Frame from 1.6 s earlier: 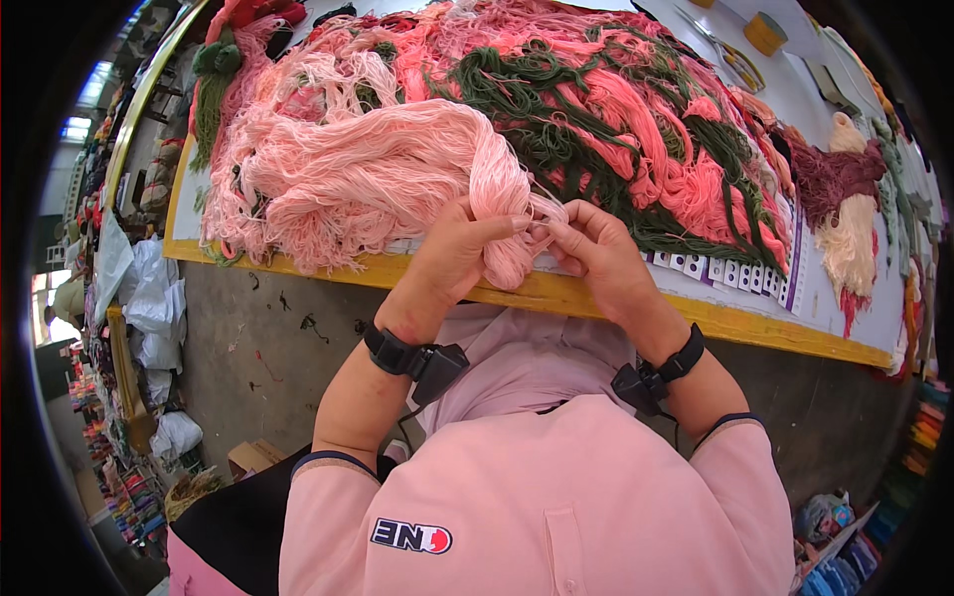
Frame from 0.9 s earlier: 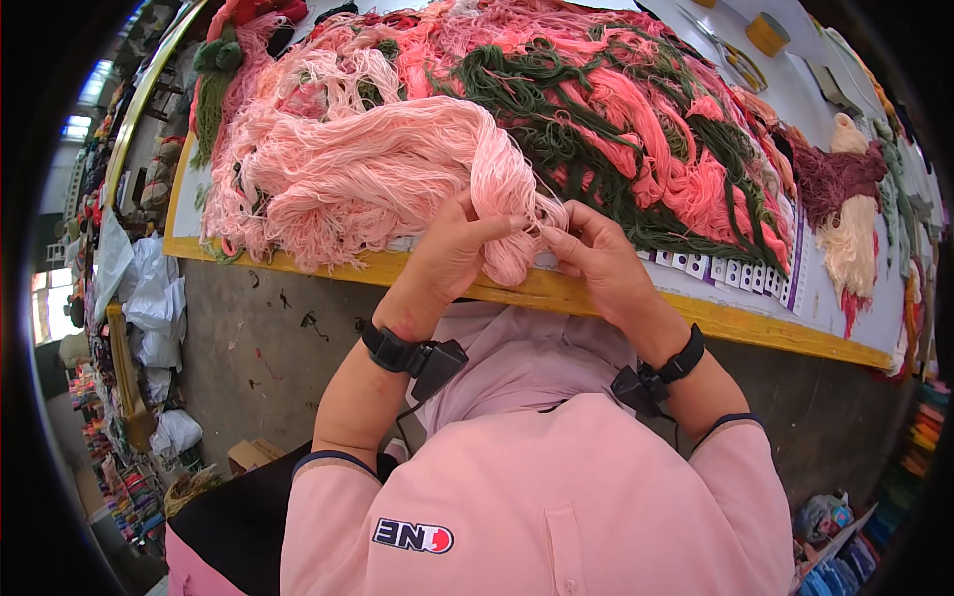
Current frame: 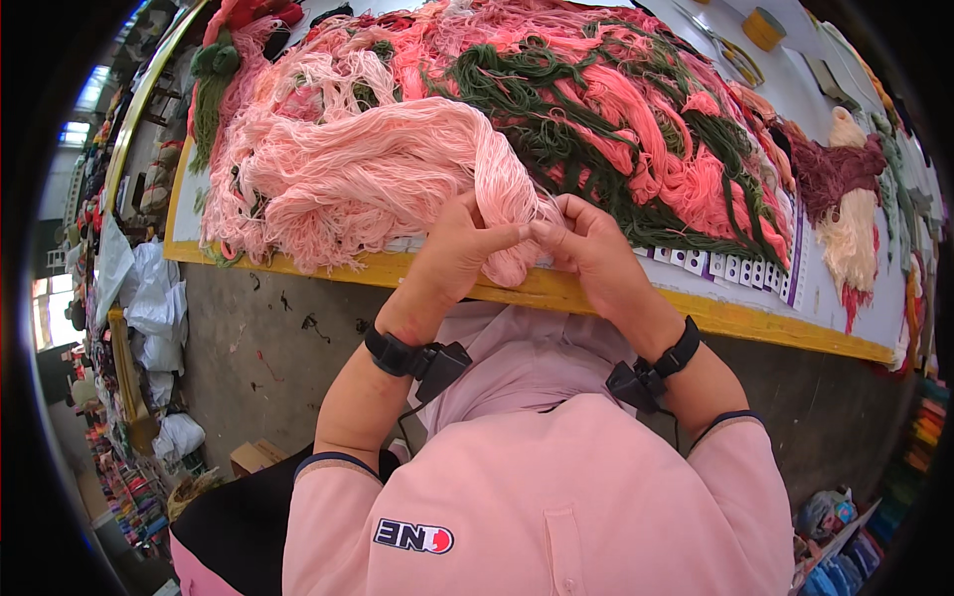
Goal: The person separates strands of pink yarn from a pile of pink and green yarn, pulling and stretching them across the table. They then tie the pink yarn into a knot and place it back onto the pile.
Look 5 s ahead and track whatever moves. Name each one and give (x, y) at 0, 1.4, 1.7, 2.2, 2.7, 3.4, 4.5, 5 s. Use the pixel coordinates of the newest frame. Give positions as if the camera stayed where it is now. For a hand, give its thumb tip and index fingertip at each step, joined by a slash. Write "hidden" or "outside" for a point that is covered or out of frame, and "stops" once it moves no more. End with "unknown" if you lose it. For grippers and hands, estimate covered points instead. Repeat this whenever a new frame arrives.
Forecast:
large light pink yarn skein: (391, 168) (387, 171) (386, 172) (360, 177) (289, 218) (407, 168) stops
thin bunch of light pink strands: hidden hidden hidden (595, 175) (827, 286) (755, 253) (741, 250) (732, 248)
left hand: (528, 229)/(529, 201) (522, 219)/(527, 193) (519, 220)/(524, 201) (251, 159)/(266, 133) (174, 148)/(170, 137) (565, 227)/(564, 229) (540, 211)/(541, 212) (540, 203)/(547, 207)
right hand: (542, 219)/(543, 224) (549, 231)/(551, 233) (553, 230)/(550, 232) (681, 190)/(660, 197) (886, 267)/(885, 260) (622, 195)/(615, 202) (580, 229)/(587, 223) (577, 227)/(586, 212)

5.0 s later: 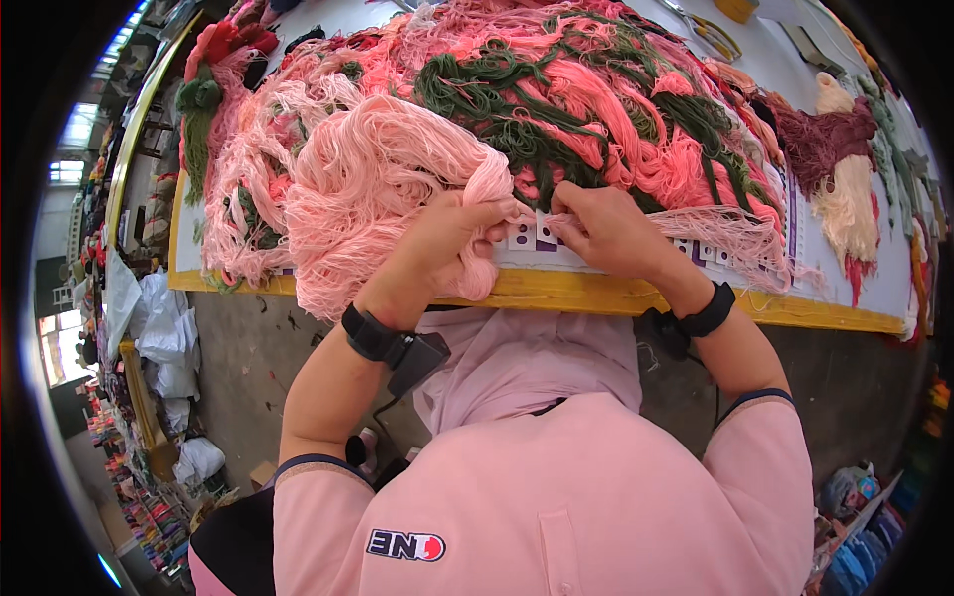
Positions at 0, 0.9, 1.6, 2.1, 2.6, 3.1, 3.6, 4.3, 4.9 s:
large light pink yarn skein: (376, 186) (375, 191) (361, 195) (368, 199) (340, 209) (306, 146) (373, 194) (371, 204) (371, 204)
thin bunch of light pink strands: (715, 234) (520, 213) (521, 226) (530, 230) (448, 190) (454, 233) hidden hidden hidden
left hand: (514, 208)/(524, 211) (449, 190)/(458, 180) (510, 214)/(514, 220) (517, 241)/(517, 231) (292, 146)/(303, 140) (390, 92)/(434, 92) (493, 184)/(536, 185) (464, 187)/(513, 189) (500, 232)/(499, 187)
right hand: (557, 228)/(565, 212) (570, 228)/(576, 225) (546, 238)/(549, 225) (547, 237)/(555, 226) (557, 223)/(558, 213) (574, 198)/(552, 161) (521, 222)/(519, 222) (519, 234)/(520, 238) (537, 220)/(534, 232)

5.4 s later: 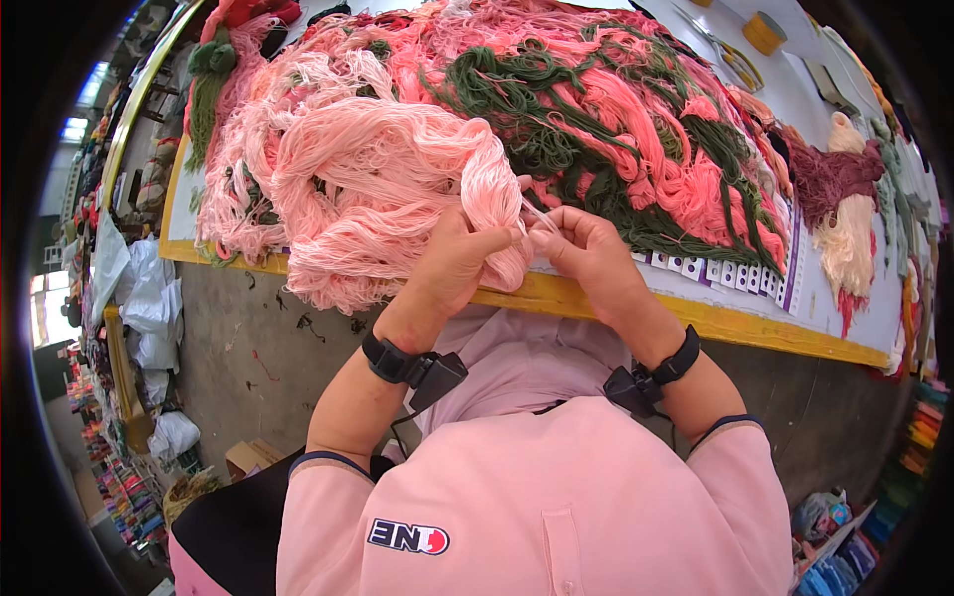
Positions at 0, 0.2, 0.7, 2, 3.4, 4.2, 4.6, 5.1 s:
right hand: (536, 238)/(535, 239) (535, 239)/(534, 238) (532, 231)/(528, 231) (551, 230)/(551, 230) (540, 234)/(537, 236) (550, 233)/(551, 234) (556, 224)/(555, 226) (551, 227)/(547, 229)

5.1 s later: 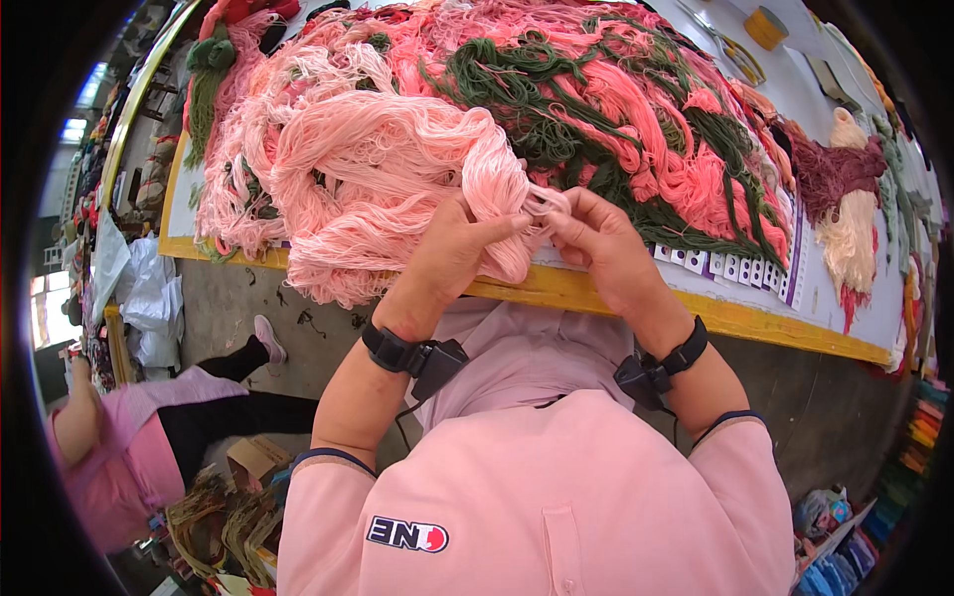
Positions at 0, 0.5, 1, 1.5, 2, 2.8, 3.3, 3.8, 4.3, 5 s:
large light pink yarn skein: (388, 177) (389, 176) (389, 178) (387, 178) (386, 178) (389, 179) (390, 180) (387, 181) (336, 219) (405, 173)
thin bunch of light pink strands: (550, 200) (551, 198) (551, 206) (550, 209) (552, 213) (555, 199) (558, 221) (549, 215) (675, 212) (770, 257)
left hand: (529, 221)/(527, 172) (526, 218)/(528, 175) (519, 202)/(525, 183) (521, 218)/(526, 193) (508, 205)/(519, 181) (528, 227)/(532, 197) (521, 218)/(525, 194) (506, 233)/(519, 221) (177, 202)/(180, 189) (580, 207)/(577, 208)
right hand: (553, 219)/(549, 221) (561, 209)/(557, 213) (538, 232)/(537, 229) (546, 232)/(543, 229) (534, 231)/(530, 231) (563, 212)/(556, 215) (539, 244)/(541, 238) (563, 232)/(564, 243) (838, 254)/(832, 228) (629, 231)/(630, 240)

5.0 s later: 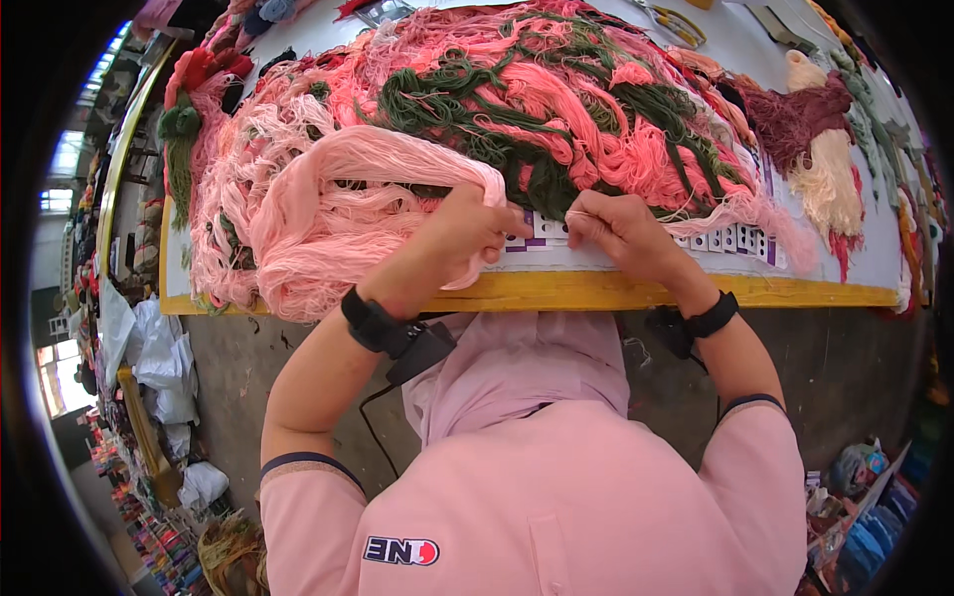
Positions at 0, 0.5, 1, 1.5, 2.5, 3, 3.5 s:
large light pink yarn skein: (358, 209) (373, 212) (365, 211) (365, 211) (368, 231) (314, 249) (363, 211)
thin bunch of light pink strands: (730, 216) (735, 218) (721, 212) (716, 227) (706, 234) (434, 212) (530, 224)
left hand: (524, 208)/(525, 210) (534, 228)/(523, 226) (534, 237)/(530, 231) (499, 214)/(499, 226) (527, 228)/(532, 216) (262, 167)/(273, 149) (520, 225)/(522, 215)
right hand: (576, 221)/(581, 230) (590, 187)/(583, 193) (556, 226)/(568, 221) (557, 226)/(564, 218) (563, 221)/(569, 217) (554, 240)/(556, 221) (549, 229)/(554, 221)

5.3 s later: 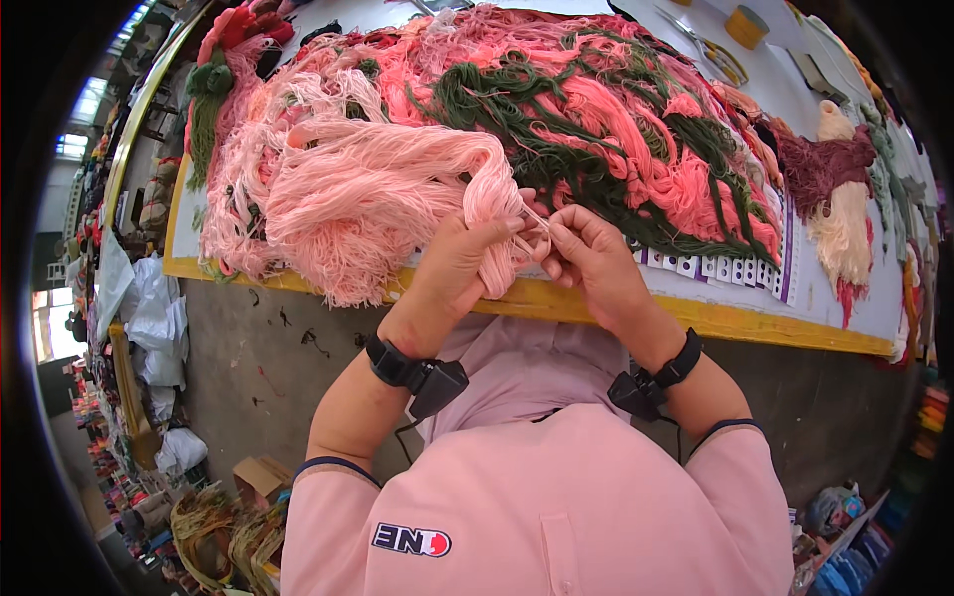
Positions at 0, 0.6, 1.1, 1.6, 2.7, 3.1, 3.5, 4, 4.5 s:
right hand: (554, 226)/(547, 233) (561, 221)/(553, 230) (553, 225)/(549, 230) (539, 238)/(538, 239) (553, 232)/(545, 243) (532, 255)/(523, 239) (528, 249)/(522, 245) stops

